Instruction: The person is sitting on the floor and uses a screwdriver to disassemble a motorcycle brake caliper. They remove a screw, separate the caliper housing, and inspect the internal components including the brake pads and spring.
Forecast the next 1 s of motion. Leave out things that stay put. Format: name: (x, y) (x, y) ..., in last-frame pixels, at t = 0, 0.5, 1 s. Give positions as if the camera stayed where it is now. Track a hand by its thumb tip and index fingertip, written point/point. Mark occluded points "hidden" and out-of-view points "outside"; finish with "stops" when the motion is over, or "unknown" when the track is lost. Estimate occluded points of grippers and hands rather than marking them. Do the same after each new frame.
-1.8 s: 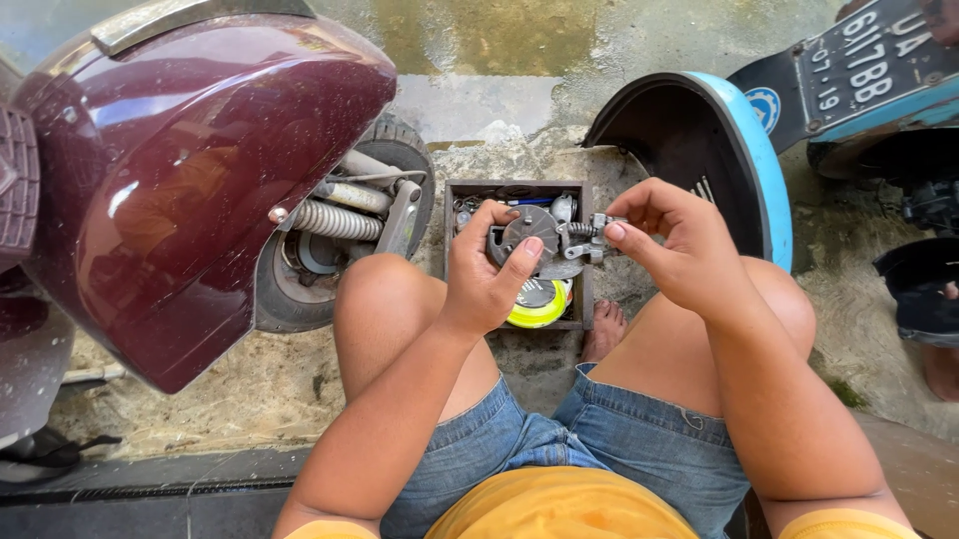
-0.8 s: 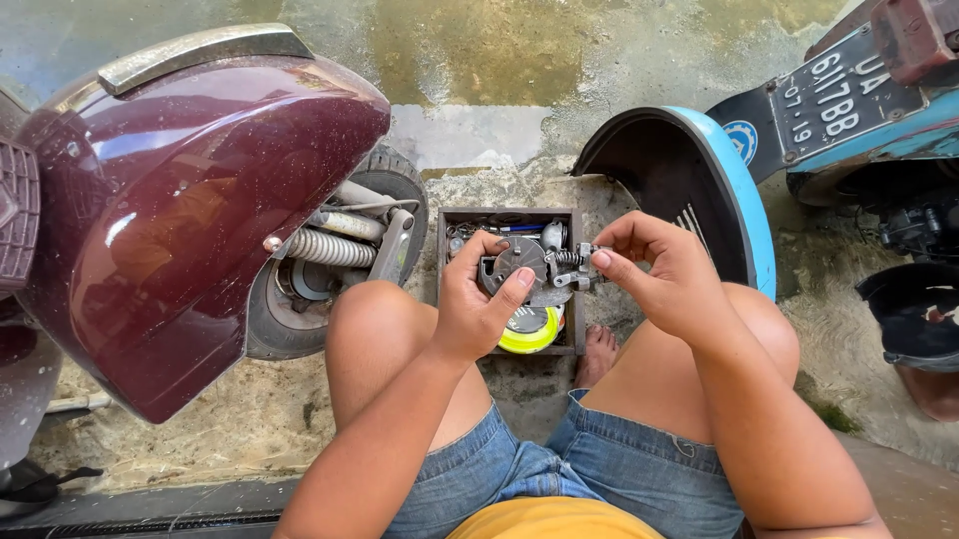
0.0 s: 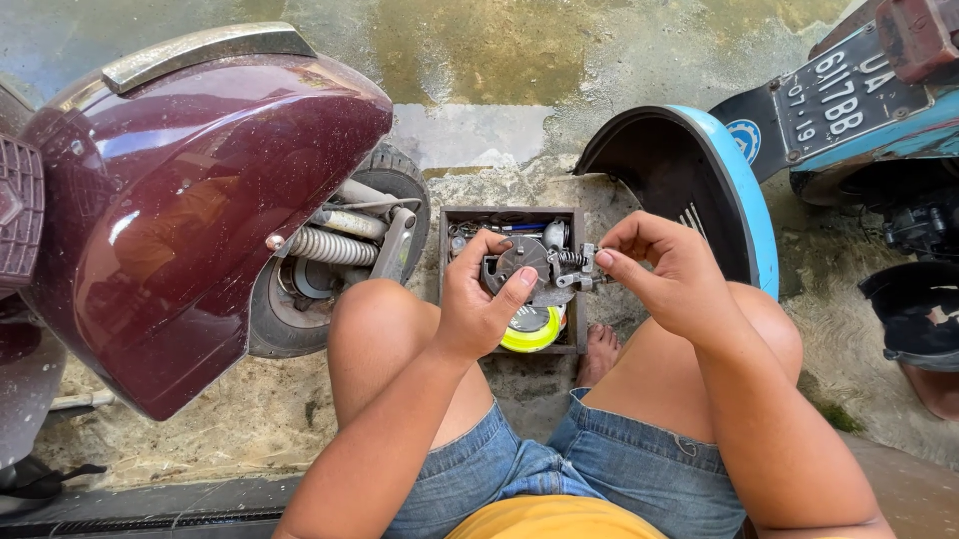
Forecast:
left hand: (533, 271)/(519, 261) (535, 279)/(523, 254) (546, 287)/(541, 255)

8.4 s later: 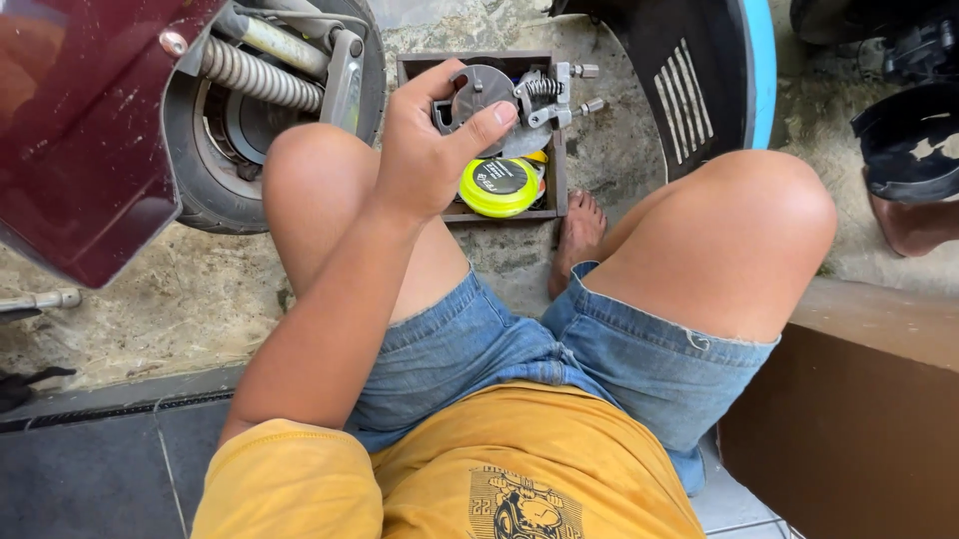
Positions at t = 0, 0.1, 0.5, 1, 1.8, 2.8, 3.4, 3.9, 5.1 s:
grey metal brake caliper with spring and adjuster screws: (499, 108) (489, 106) (481, 90) (471, 72) (498, 77) (493, 84) stops
left hand: (502, 120)/(497, 106) (495, 115)/(490, 106) (480, 91)/(476, 94) (474, 34)/(454, 69) (502, 52)/(493, 80) (497, 59)/(482, 87) stops

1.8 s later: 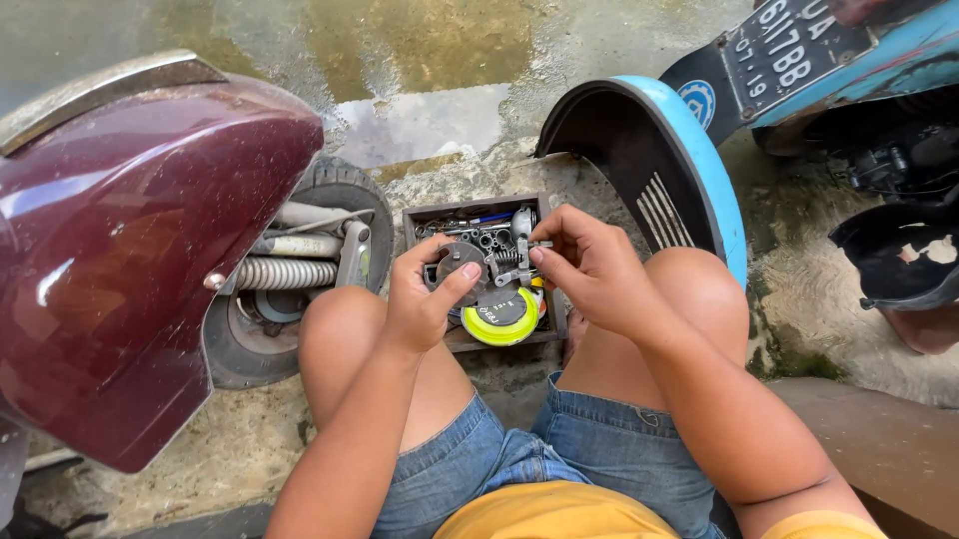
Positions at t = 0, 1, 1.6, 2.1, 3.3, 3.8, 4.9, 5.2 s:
right hand: (537, 253)/(532, 246) (537, 256)/(534, 246) (538, 246)/(536, 259) (545, 238)/(538, 264) (540, 256)/(533, 255) (538, 259)/(535, 248) (539, 248)/(536, 253) (540, 243)/(536, 258)

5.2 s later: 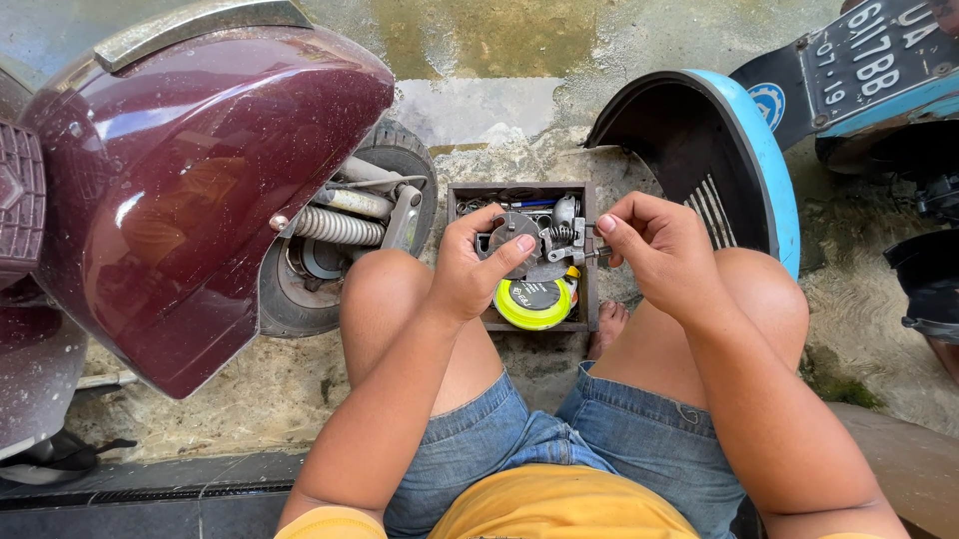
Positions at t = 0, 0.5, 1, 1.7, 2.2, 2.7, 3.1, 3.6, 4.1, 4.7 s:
right hand: (604, 220)/(597, 236) (612, 210)/(603, 245) (611, 215)/(608, 239) (608, 229)/(600, 223) (611, 223)/(602, 239) (608, 233)/(605, 229) (609, 225)/(602, 237) (609, 219)/(602, 250) (613, 213)/(607, 255) (614, 218)/(607, 244)

